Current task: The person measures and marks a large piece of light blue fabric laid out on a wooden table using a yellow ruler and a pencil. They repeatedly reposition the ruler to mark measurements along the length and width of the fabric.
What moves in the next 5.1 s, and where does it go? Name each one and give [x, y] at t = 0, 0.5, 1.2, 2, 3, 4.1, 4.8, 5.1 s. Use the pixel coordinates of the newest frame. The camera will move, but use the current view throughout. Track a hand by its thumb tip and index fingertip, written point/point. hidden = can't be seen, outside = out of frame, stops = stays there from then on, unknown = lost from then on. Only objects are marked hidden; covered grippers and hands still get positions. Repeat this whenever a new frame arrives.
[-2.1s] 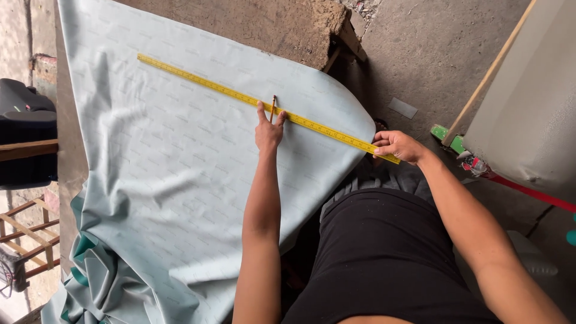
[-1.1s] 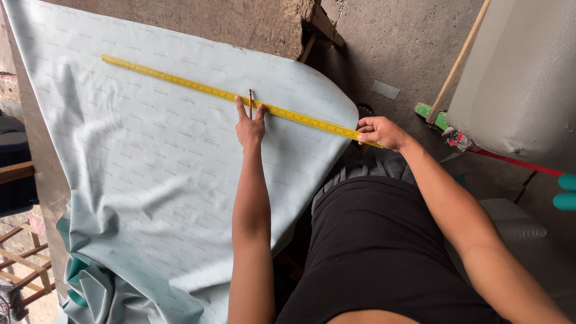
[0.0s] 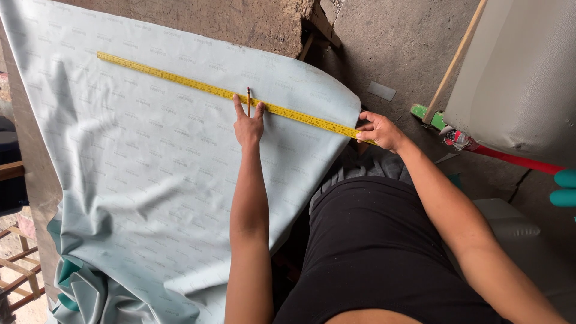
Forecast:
yellow ruler: [239, 98] [238, 99] [237, 99] [235, 98] [228, 104] [165, 79] [154, 73] [156, 73]
pencil: [248, 102] [249, 103] [248, 103] [247, 101] [237, 102] [102, 126] [58, 56] [54, 56]
left hand: [264, 101]/[236, 95] [264, 102]/[235, 96] [263, 102]/[233, 97] [262, 102]/[234, 97] [247, 106]/[226, 100] [95, 117]/[113, 116] [61, 49]/[68, 51] [59, 50]/[66, 52]
right hand: [356, 137]/[357, 119] [356, 138]/[356, 120] [355, 139]/[355, 120] [355, 138]/[355, 119] [277, 53]/[281, 38] [149, 61]/[145, 38] [146, 56]/[146, 33] [147, 56]/[147, 34]

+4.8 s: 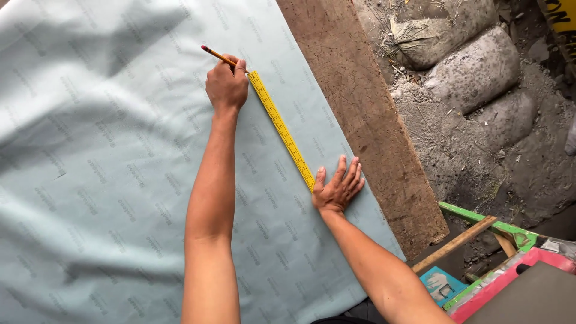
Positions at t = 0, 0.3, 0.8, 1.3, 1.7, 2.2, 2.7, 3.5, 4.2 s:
yellow ruler: [311, 186] [312, 186] [317, 191] [318, 201] [327, 214] [364, 265] [363, 247] [360, 226] [290, 214]
pencil: [224, 59] [222, 56] [226, 60] [250, 205] [348, 295] [389, 294] [387, 286] [399, 250] [374, 262]
left hand: [240, 62]/[242, 69] [238, 62]/[241, 69] [239, 63]/[242, 71] [265, 199]/[269, 207] [348, 311]/[340, 301] [392, 303]/[376, 289] [395, 294]/[371, 290] [412, 250]/[404, 244] [390, 247]/[389, 265]
right hand: [322, 170]/[344, 158] [323, 170]/[343, 158] [323, 169]/[344, 156] [319, 172]/[341, 160] [322, 177]/[347, 164] [439, 264]/[438, 242] [427, 307]/[428, 281] [530, 282]/[502, 260] [488, 143]/[481, 145]

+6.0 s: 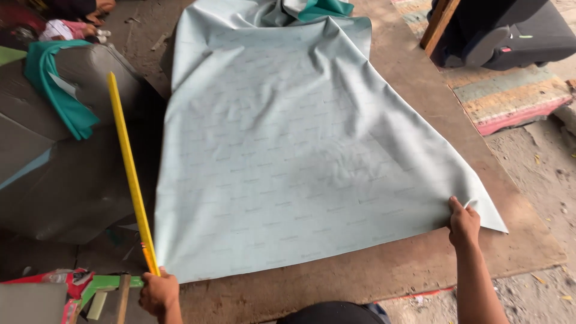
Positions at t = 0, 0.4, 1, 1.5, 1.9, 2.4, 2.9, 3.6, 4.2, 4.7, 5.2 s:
yellow ruler: [132, 180] [162, 182] [201, 186] [288, 182] [302, 197] [320, 172] [328, 192] stops
pencil: [147, 259] [162, 267] [185, 279] [284, 241] [295, 243] [324, 227] [294, 312] [260, 320] [215, 162] [234, 164] [255, 167]
light blue fabric: [288, 140] [261, 197] [278, 211] [265, 211] [264, 224] [255, 215] [287, 253] [283, 234] [267, 159] [267, 186] [267, 216]
right hand: [452, 199]/[452, 208] [411, 320]/outside [396, 323]/outside outside outside [417, 289]/[426, 302] [332, 250]/[331, 228] [339, 208]/[342, 187] [300, 134]/[313, 122] unknown

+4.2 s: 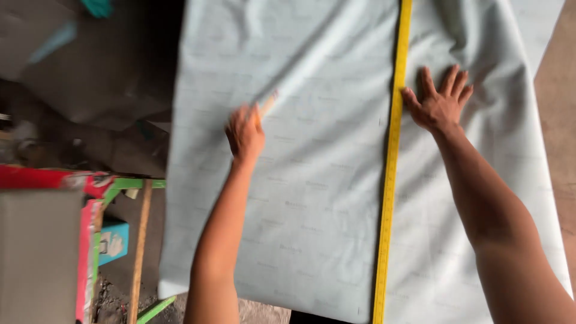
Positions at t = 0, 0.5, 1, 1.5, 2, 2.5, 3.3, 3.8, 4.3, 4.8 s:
yellow ruler: [393, 140] [393, 140] [393, 140] [358, 139] [373, 171] [380, 196] [387, 190] [391, 186] [388, 179] [393, 192]
pencil: [265, 106] [292, 117] [321, 129] [338, 263] [360, 320] outside outside outside outside outside
light blue fabric: [351, 135] [342, 176] [334, 217] [325, 258] stops

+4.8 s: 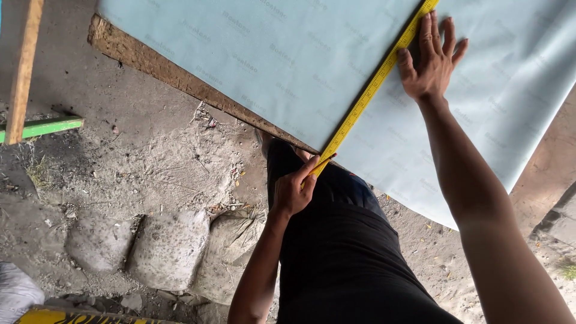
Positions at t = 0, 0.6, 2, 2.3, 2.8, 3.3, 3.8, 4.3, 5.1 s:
yellow ruler: [387, 67] [386, 65] [390, 58] [391, 57] [386, 64] [376, 80] [376, 70] [375, 72] [391, 53]
pencil: [323, 162] [321, 162] [319, 160] [319, 161] [320, 160] [308, 164] [344, 92] [310, 157] [391, 46]
left hand: [313, 175]/[317, 155] [310, 175]/[315, 154] [310, 173]/[314, 153] [310, 172]/[314, 154] [311, 173]/[315, 153] [306, 171]/[299, 158] [365, 75]/[370, 68] [324, 139]/[324, 147] [407, 29]/[406, 34]
right hand: [403, 49]/[429, 12] [401, 50]/[427, 12] [402, 49]/[426, 11] [403, 48]/[427, 10] [399, 47]/[426, 10] [376, 76]/[419, 8] [371, 79]/[419, 9] [369, 81]/[417, 13] [377, 79]/[415, 16]

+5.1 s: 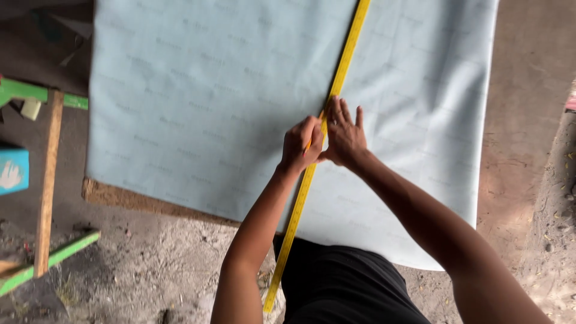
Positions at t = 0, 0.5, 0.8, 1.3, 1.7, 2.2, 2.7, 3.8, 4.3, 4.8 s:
yellow ruler: [320, 137] [328, 112] [330, 102] [339, 88] [323, 126] [292, 154] [179, 226] [35, 206] outside outside
pencil: [311, 140] [315, 110] [331, 73] outside [280, 190] [257, 271] [214, 307] outside outside outside
left hand: [318, 125]/[319, 128] [325, 93]/[326, 96] [334, 62]/[337, 64] outside [287, 176]/[289, 175] [256, 255]/[261, 258] [209, 294]/[220, 286] outside unknown
right hand: [315, 160]/[326, 108] [309, 162]/[326, 108] [311, 164]/[326, 107] [315, 166]/[331, 100] [310, 167]/[327, 109] [298, 190]/[304, 150] [302, 198]/[313, 164] [124, 192]/[143, 156] [112, 162]/[136, 130] [96, 135]/[146, 123]

